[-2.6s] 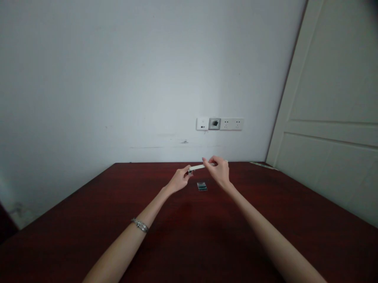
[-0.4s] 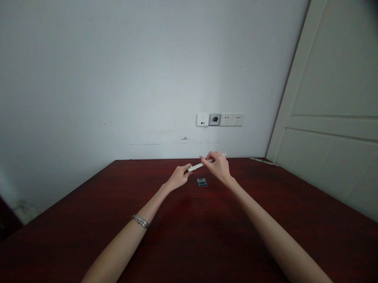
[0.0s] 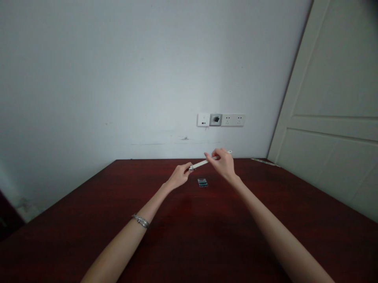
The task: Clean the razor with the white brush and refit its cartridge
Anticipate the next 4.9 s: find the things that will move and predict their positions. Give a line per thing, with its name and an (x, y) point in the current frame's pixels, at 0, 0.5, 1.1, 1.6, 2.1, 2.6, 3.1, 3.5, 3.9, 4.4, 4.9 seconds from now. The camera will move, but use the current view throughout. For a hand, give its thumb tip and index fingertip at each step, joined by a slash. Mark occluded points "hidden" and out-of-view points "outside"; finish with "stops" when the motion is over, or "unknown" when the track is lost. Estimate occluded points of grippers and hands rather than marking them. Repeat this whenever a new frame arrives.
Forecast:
white toothbrush: (211, 160) (214, 158) (218, 159) (203, 168) (202, 169) (203, 169) (203, 166) (203, 163) (204, 164) (204, 164) (207, 161)
right hand: (207, 154)/(213, 160) (210, 152)/(216, 158) (217, 154)/(217, 162) (200, 168)/(198, 168) (199, 167)/(197, 168) (200, 167)/(198, 171) (201, 166)/(195, 163) (199, 162)/(195, 160) (201, 163)/(198, 165) (202, 164)/(200, 169) (205, 161)/(204, 166)

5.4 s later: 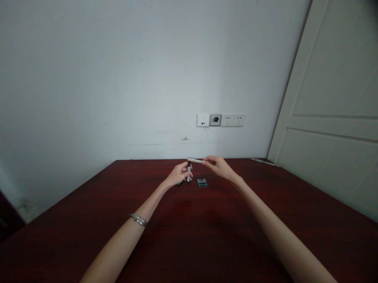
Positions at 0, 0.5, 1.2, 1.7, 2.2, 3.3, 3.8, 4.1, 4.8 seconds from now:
right hand: (204, 163)/(203, 166) (204, 162)/(203, 164) (207, 160)/(206, 162) (207, 161)/(206, 163) (206, 160)/(205, 162) (203, 165)/(199, 163) (202, 166)/(198, 164) (206, 163)/(201, 160) (202, 164)/(197, 162)

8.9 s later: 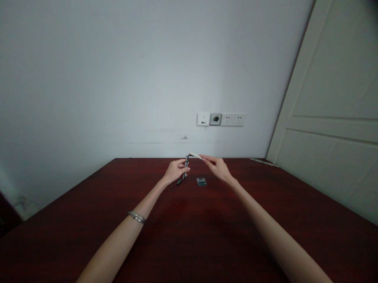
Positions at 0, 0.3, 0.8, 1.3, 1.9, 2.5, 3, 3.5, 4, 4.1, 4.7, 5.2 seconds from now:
white toothbrush: (203, 160) (207, 160) (203, 166) (203, 166) (213, 155) (210, 160) (208, 159) (200, 164) (200, 167) (200, 165) (199, 162) (196, 166)
right hand: (204, 160)/(200, 156) (207, 160)/(202, 157) (204, 166)/(199, 166) (203, 167)/(198, 166) (213, 156)/(211, 158) (208, 160)/(207, 162) (206, 159)/(204, 161) (198, 163)/(196, 155) (200, 167)/(195, 159) (200, 167)/(195, 159) (198, 163)/(192, 155) (196, 168)/(190, 158)

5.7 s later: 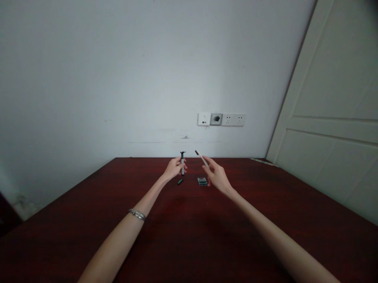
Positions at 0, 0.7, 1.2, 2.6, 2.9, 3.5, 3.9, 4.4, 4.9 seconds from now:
grey and black razor handle: (182, 164) (182, 164) (180, 161) (182, 164) (183, 166) (184, 168) (184, 168) (185, 169) (187, 170)
white toothbrush: (207, 165) (214, 168) (207, 176) (202, 200) stops
left hand: (185, 165)/(186, 162) (184, 165)/(185, 162) (182, 163)/(183, 160) (185, 166)/(185, 163) (186, 168)/(186, 165) (186, 170)/(187, 167) (187, 170)/(188, 167) (189, 171)/(189, 167) (189, 173)/(189, 170)
right hand: (204, 166)/(202, 157) (209, 163)/(210, 163) (206, 177)/(204, 175) (200, 201)/(196, 197) (206, 177)/(204, 179) (203, 181)/(202, 183) stops

